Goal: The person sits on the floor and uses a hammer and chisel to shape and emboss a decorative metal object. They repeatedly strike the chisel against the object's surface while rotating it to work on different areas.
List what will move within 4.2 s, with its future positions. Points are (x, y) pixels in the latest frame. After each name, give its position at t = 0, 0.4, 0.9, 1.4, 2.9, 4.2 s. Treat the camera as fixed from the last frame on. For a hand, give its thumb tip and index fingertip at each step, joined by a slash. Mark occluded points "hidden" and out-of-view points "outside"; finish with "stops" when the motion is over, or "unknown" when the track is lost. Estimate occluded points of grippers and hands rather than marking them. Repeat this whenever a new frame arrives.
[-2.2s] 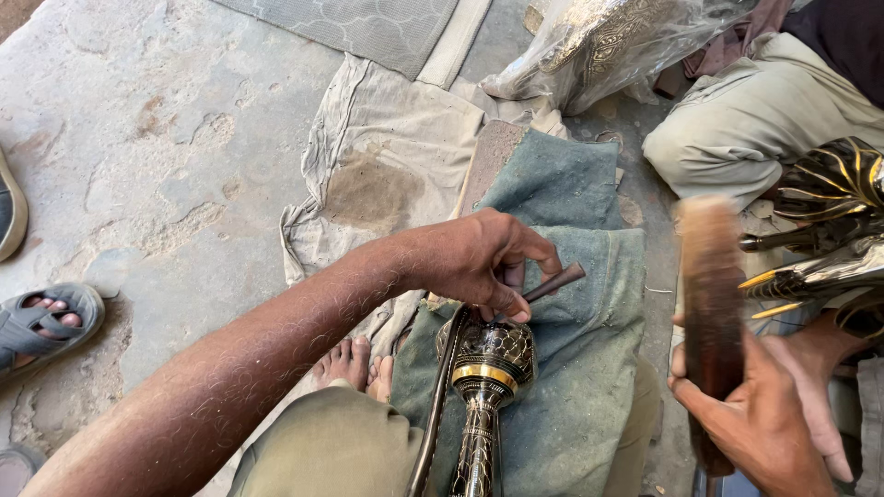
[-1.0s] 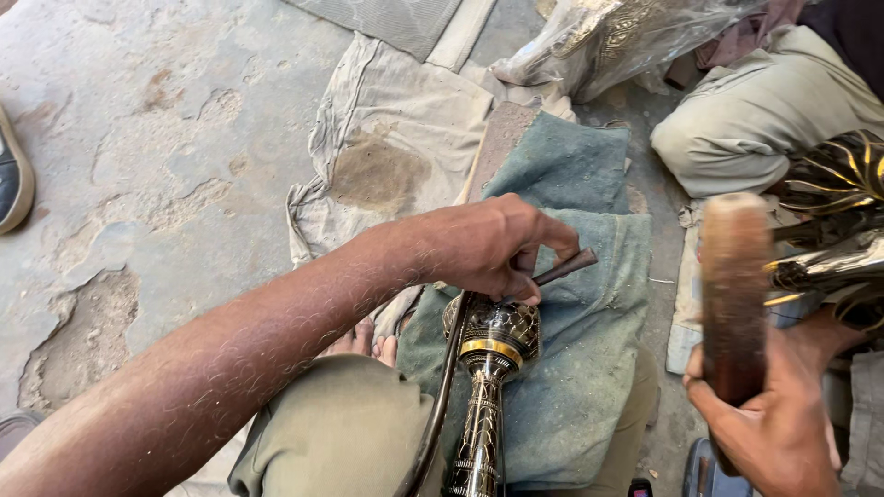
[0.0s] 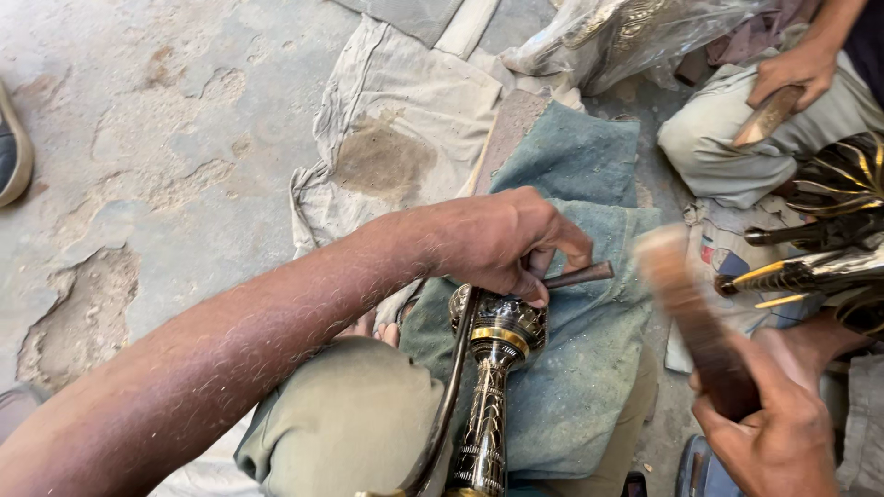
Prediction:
wooden mallet stick: (704, 331) (783, 398) (791, 358) (763, 348) (758, 403) (716, 403)
metal chisel: (566, 279) (578, 265) (563, 278) (564, 284) (567, 298) (567, 298)
left hand: (538, 307)/(578, 269) (563, 300)/(579, 269) (548, 316)/(565, 273) (543, 313)/(590, 265) (542, 320)/(562, 288) (541, 324)/(581, 289)
right hand: (701, 396)/(707, 341) (691, 402)/(733, 375) (703, 430)/(738, 385) (688, 426)/(718, 381) (696, 456)/(729, 432) (691, 459)/(731, 423)

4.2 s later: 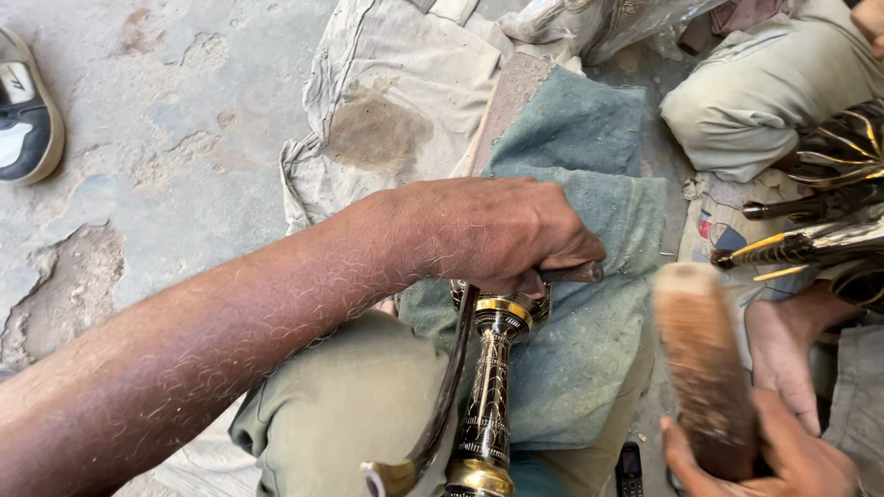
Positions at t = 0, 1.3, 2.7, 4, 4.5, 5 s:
wooden mallet stick: (707, 376) (670, 464) (717, 387) (777, 389) (719, 383) (790, 412)
metal chisel: (564, 273) (570, 244) (568, 316) (570, 313) (569, 312) (573, 303)
left hand: (537, 300)/(578, 263) (549, 280)/(531, 238) (539, 337)/(602, 306) (549, 341)/(612, 306) (548, 334)/(616, 306) (557, 331)/(622, 295)
right hand: (681, 430)/(721, 394) (644, 442)/(670, 428) (680, 430)/(707, 391) (690, 405)/(717, 381) (684, 416)/(712, 379) (692, 405)/(717, 381)

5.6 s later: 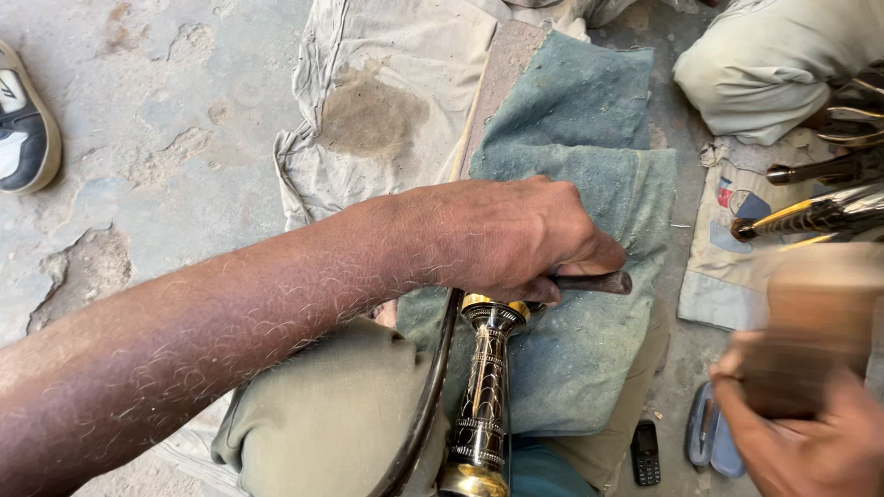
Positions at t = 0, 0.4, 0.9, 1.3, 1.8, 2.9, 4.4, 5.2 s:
wooden mallet stick: (808, 338) (821, 358) (801, 411) (774, 323) (844, 386) (840, 399) (856, 386) (796, 323)
metal chisel: (583, 282) (592, 282) (585, 275) (587, 270) (592, 275) (588, 274) (586, 264) (584, 261)
left hand: (553, 309)/(615, 274) (570, 311)/(639, 272) (552, 306)/(565, 269) (549, 302)/(553, 261) (558, 297)/(624, 264) (558, 302)/(619, 267) (552, 294)/(548, 253) (553, 293)/(590, 248)
right hand: (734, 382)/(748, 345) (714, 377)/(741, 355) (766, 375)/(790, 376) (751, 372)/(782, 338) (741, 385)/(776, 357) (767, 379)/(813, 367) (780, 344)/(807, 318) (753, 374)/(789, 355)

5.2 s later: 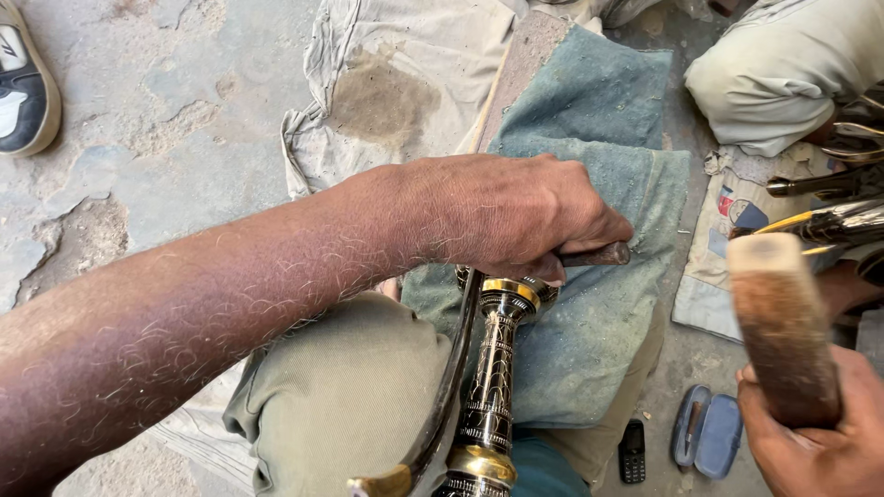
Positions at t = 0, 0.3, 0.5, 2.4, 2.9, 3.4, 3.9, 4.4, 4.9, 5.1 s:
wooden mallet stick: (785, 331) (847, 344) (841, 398) (814, 396) (756, 301) (785, 407) (764, 356) (823, 407) (734, 356) (736, 351)
metal chisel: (586, 258) (587, 253) (583, 263) (590, 256) (597, 246) (591, 270) (580, 273) (578, 276) (576, 286) (575, 276)
left hand: (553, 289)/(593, 246) (558, 288)/(595, 248) (554, 292)/(581, 264) (556, 284)/(598, 248) (581, 274)/(609, 233) (557, 307)/(609, 259) (556, 318)/(615, 256) (546, 317)/(612, 263) (539, 321)/(620, 276) (545, 319)/(578, 278)
right hand: (740, 379)/(776, 362) (757, 365)/(795, 346) (770, 367)/(817, 347) (832, 395)/(850, 361) (781, 376)/(798, 380) (702, 387)/(743, 362) (698, 417)/(734, 389) (749, 406)/(759, 394) (736, 408)/(766, 357) (726, 405)/(750, 352)

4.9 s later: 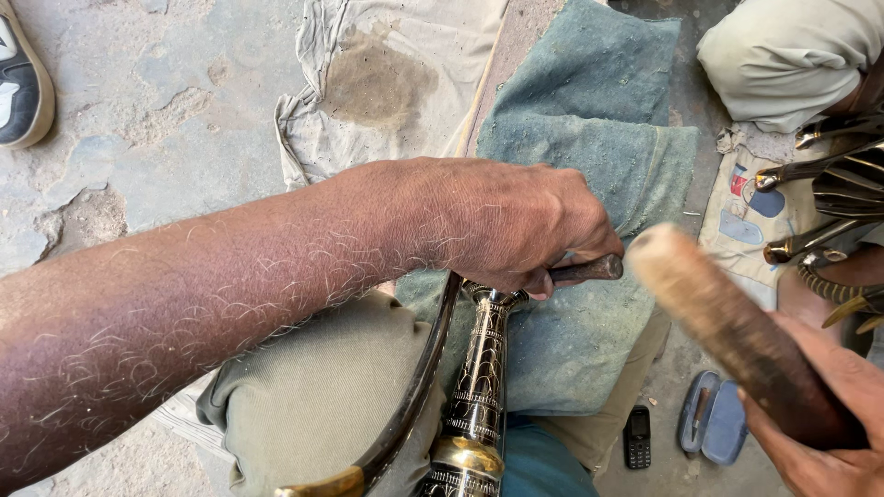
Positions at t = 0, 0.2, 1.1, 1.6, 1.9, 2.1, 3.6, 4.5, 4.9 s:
wooden mallet stick: (746, 341) (747, 336) (806, 327) (847, 313) (848, 398) (841, 412) (844, 320) (853, 402) (832, 326)
metal chisel: (580, 272) (578, 262) (581, 268) (589, 255) (593, 262) (591, 264) (590, 255) (589, 262) (586, 271)
left hand: (542, 308)/(626, 260) (548, 306)/(582, 263) (548, 306)/(617, 261) (557, 299)/(617, 231) (556, 300)/(638, 241) (553, 304)/(645, 252) (559, 296)/(632, 227) (548, 298)/(620, 251) (542, 301)/(586, 268)
right hand: (747, 393)/(779, 342) (736, 390)/(762, 337) (749, 385)/(765, 338) (748, 390)/(773, 348) (755, 380)/(800, 356) (768, 383)/(813, 372) (765, 377)/(786, 376) (775, 380)/(802, 380) (780, 372)/(804, 387)

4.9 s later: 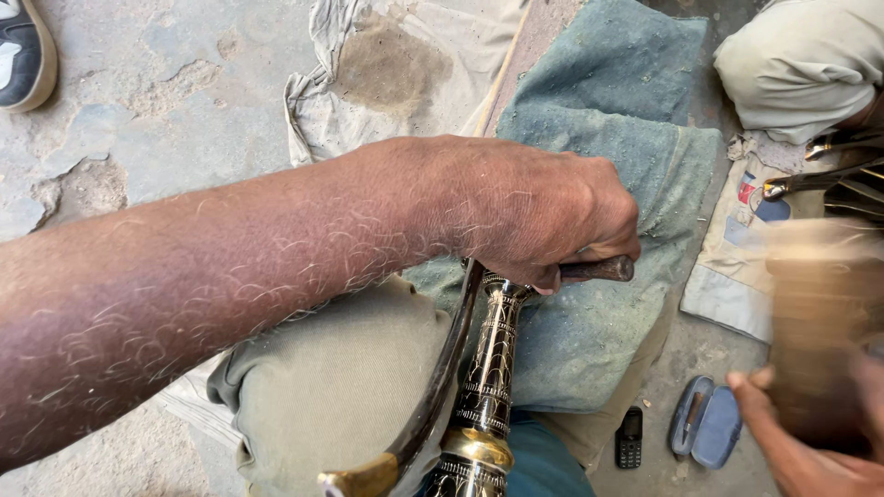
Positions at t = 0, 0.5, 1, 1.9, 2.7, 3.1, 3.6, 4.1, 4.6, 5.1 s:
wooden mallet stick: (825, 338) (824, 427) (655, 341) (575, 301) (801, 391) (766, 282) (755, 262) (740, 266) (772, 242) (770, 183)
metal chisel: (590, 271) (599, 255) (400, 145) (455, 213) (511, 213) (519, 223) (529, 235) (545, 234) (556, 220) (555, 217)
engraved black and gold ewer: (493, 349) (493, 349) (493, 349) (484, 330) (491, 339) stops
left hand: (543, 298)/(589, 268) (571, 285)/(598, 238) (415, 174)/(422, 148) (458, 261)/(470, 211) (502, 270)/(512, 166) (450, 284)/(466, 253) (511, 283)/(514, 243) (527, 282)/(533, 232) (534, 273)/(541, 222) (537, 273)/(532, 228)
right hand: (770, 380)/(793, 397) (766, 355)/(791, 344) (604, 403)/(618, 362) (506, 335)/(529, 300) (736, 362)/(778, 326) (697, 384)/(719, 350) (747, 341)/(758, 285) (774, 334)/(785, 291) (791, 306)/(801, 278) (788, 267)/(795, 251)

